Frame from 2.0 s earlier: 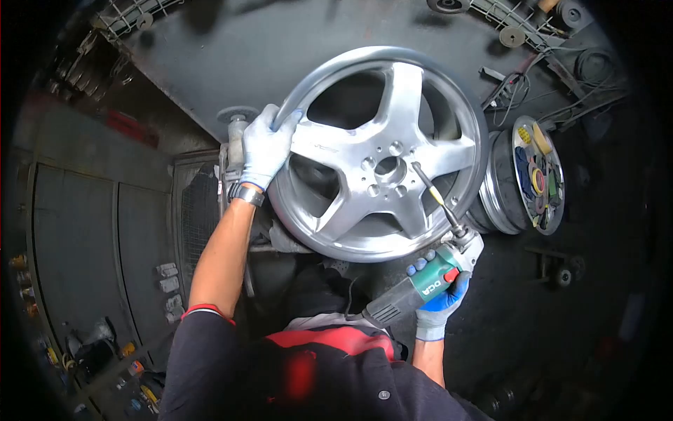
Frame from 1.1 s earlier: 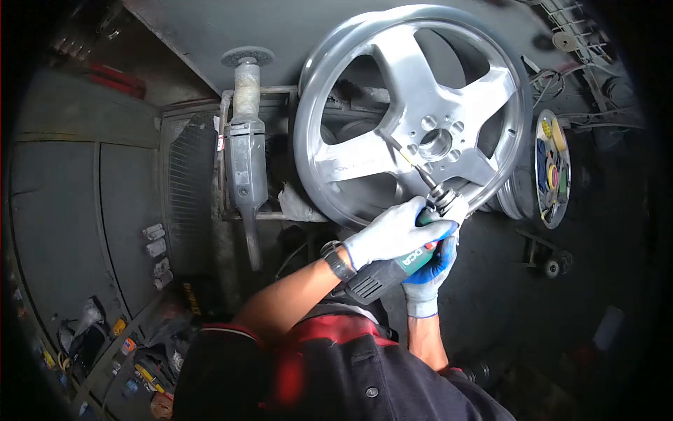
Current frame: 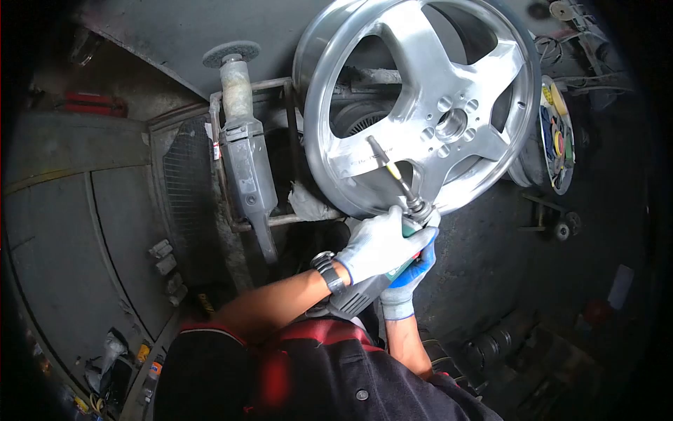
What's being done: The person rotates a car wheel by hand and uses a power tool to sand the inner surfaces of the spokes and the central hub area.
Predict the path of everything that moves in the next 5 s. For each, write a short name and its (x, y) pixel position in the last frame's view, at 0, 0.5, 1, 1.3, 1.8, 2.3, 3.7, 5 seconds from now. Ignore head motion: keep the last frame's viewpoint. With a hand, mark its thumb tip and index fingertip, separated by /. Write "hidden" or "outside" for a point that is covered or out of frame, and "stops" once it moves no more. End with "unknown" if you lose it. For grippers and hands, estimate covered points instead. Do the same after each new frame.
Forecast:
green angle grinder with sanding bit: (402, 247) (398, 249) (389, 257) (380, 262) (380, 264) (396, 258) (399, 257) (385, 253)
left hand: (432, 233)/(400, 223) (422, 238)/(392, 225) (408, 248)/(393, 226) (394, 255)/(382, 236) (393, 255)/(389, 238) (416, 248)/(407, 236) (419, 243)/(401, 233) (410, 239)/(380, 226)
right hand: (432, 233)/(420, 212) (431, 240)/(410, 217) (416, 256)/(399, 233) (398, 265)/(388, 241) (394, 274)/(404, 240) (412, 265)/(422, 235) (423, 254)/(414, 232) (414, 241)/(402, 217)

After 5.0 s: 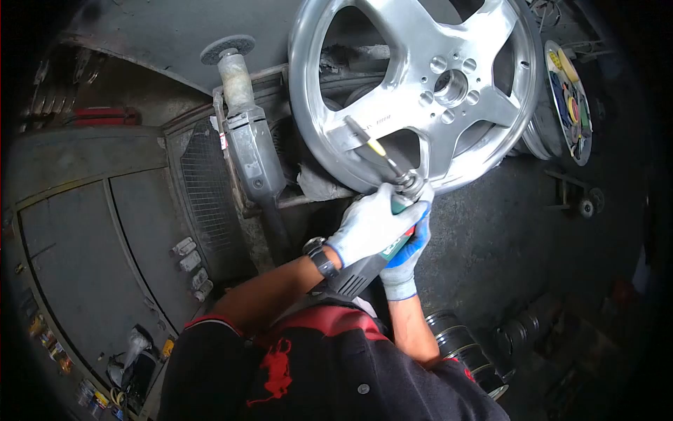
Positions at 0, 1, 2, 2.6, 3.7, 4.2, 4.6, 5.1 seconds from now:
green angle grinder with sanding bit: (395, 223) (393, 236) (343, 237) (337, 230) (329, 245) (313, 222) (310, 226) (307, 222)
left hand: (420, 206)/(390, 196) (403, 217)/(414, 201) (302, 191)/(349, 198) (302, 185)/(339, 190) (306, 198)/(340, 203) (283, 172)/(328, 180) (281, 175)/(336, 193) (274, 168)/(341, 197)
right hand: (425, 209)/(411, 184) (387, 256)/(432, 212) (317, 262)/(352, 211) (309, 253)/(340, 203) (305, 263)/(333, 217) (297, 240)/(331, 188) (302, 246)/(327, 192) (303, 251)/(321, 198)

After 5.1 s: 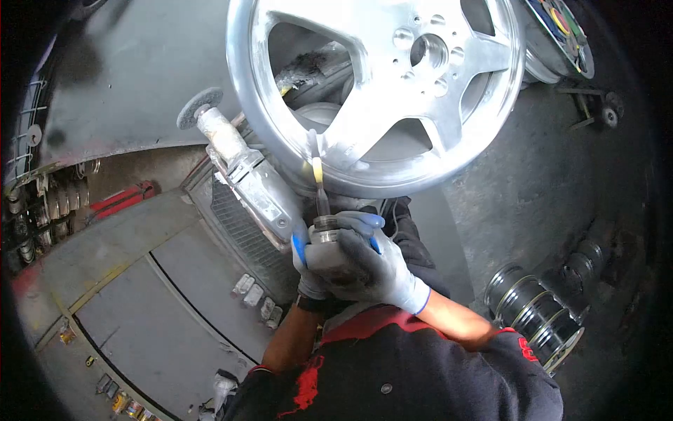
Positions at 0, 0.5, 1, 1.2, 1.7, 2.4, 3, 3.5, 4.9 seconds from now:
green angle grinder with sanding bit: (332, 257) (338, 260) (336, 259) (332, 256) (329, 254) (330, 260) (328, 256) (332, 259) (349, 270)
left hand: (284, 215)/(357, 222) (293, 214)/(367, 233) (284, 214)/(358, 219) (284, 215)/(362, 216) (277, 214)/(353, 227) (279, 217)/(351, 216) (279, 215)/(351, 221) (285, 216)/(362, 227) (307, 233)/(364, 234)
right hand: (339, 282)/(336, 232) (340, 286)/(339, 238) (340, 282)/(342, 235) (336, 282)/(338, 233) (337, 286)/(337, 236) (336, 284)/(335, 243) (331, 283)/(334, 237) (338, 282)/(334, 237) (339, 289)/(336, 258)

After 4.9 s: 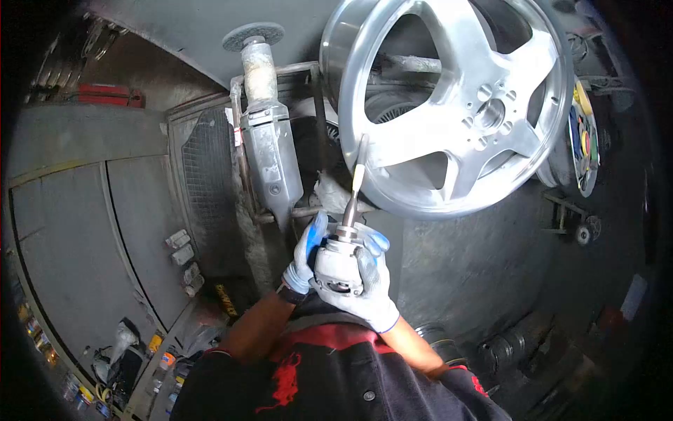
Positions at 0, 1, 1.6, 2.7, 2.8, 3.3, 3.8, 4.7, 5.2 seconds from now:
green angle grinder with sanding bit: (339, 264) (369, 252) (359, 250) (355, 250) (354, 249) (347, 236) (345, 240) (347, 250) (342, 248)
left hand: (307, 210)/(362, 235) (326, 202)/(365, 200) (309, 196)/(352, 199) (318, 190)/(371, 210) (315, 190)/(368, 209) (298, 171)/(355, 193) (302, 178)/(365, 201) (311, 184)/(366, 229) (301, 179)/(363, 221)
right hand: (318, 280)/(343, 246) (333, 282)/(392, 222) (323, 280)/(381, 218) (329, 272)/(365, 227) (327, 272)/(365, 225) (322, 259)/(377, 201) (329, 272)/(369, 213) (336, 275)/(379, 221) (334, 276)/(368, 221)

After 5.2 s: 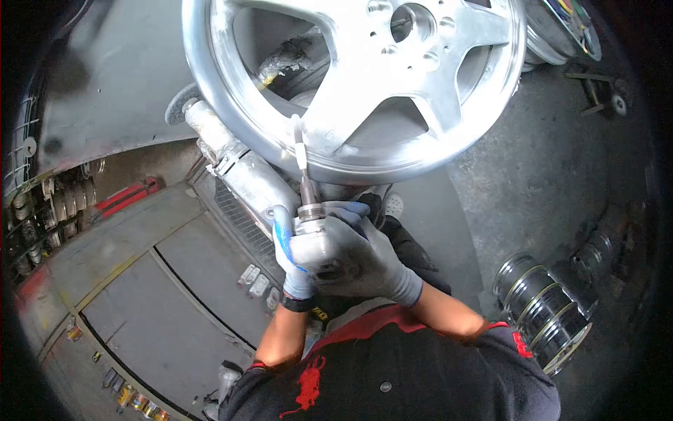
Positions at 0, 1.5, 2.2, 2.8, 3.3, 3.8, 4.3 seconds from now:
green angle grinder with sanding bit: (321, 249) (324, 257) (326, 265) (314, 265) (327, 268) (325, 262) (348, 260)
left hand: (265, 204)/(338, 212) (278, 215)/(351, 232) (273, 225)/(326, 229) (259, 227)/(317, 221) (268, 233)/(331, 230) (266, 222)/(344, 219) (289, 218)/(349, 214)
right hand: (323, 278)/(320, 220) (327, 278)/(324, 239) (332, 286)/(322, 250) (315, 289)/(309, 249) (330, 298)/(324, 245) (329, 298)/(330, 236) (341, 292)/(349, 232)

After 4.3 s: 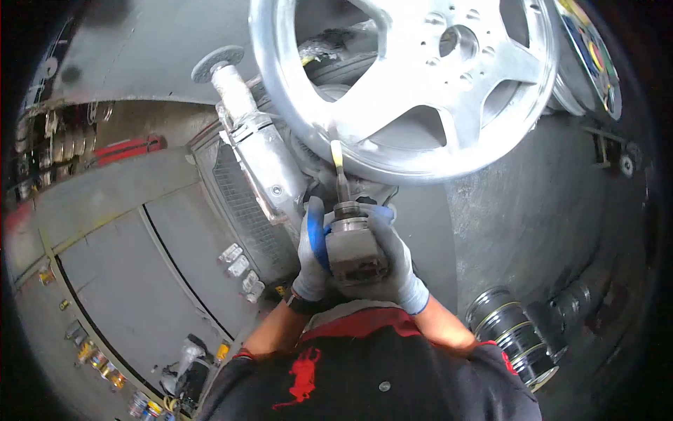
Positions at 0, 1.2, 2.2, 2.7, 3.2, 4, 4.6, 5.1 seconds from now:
green angle grinder with sanding bit: (354, 248) (364, 250) (370, 232) (416, 231) (440, 219) (414, 214) (438, 201) (422, 206)
left hand: (305, 194)/(364, 204) (317, 206)/(359, 204) (319, 188)/(356, 177) (352, 198)/(366, 167) (455, 196)/(471, 154) (420, 180)/(443, 148) (444, 156)/(455, 152) (429, 162)/(448, 156)
right hand: (338, 281)/(363, 220) (338, 285)/(356, 221) (340, 277)/(375, 196) (389, 265)/(436, 185) (514, 212)/(475, 150) (477, 225)/(454, 157) (501, 196)/(471, 144) (488, 201)/(450, 146)

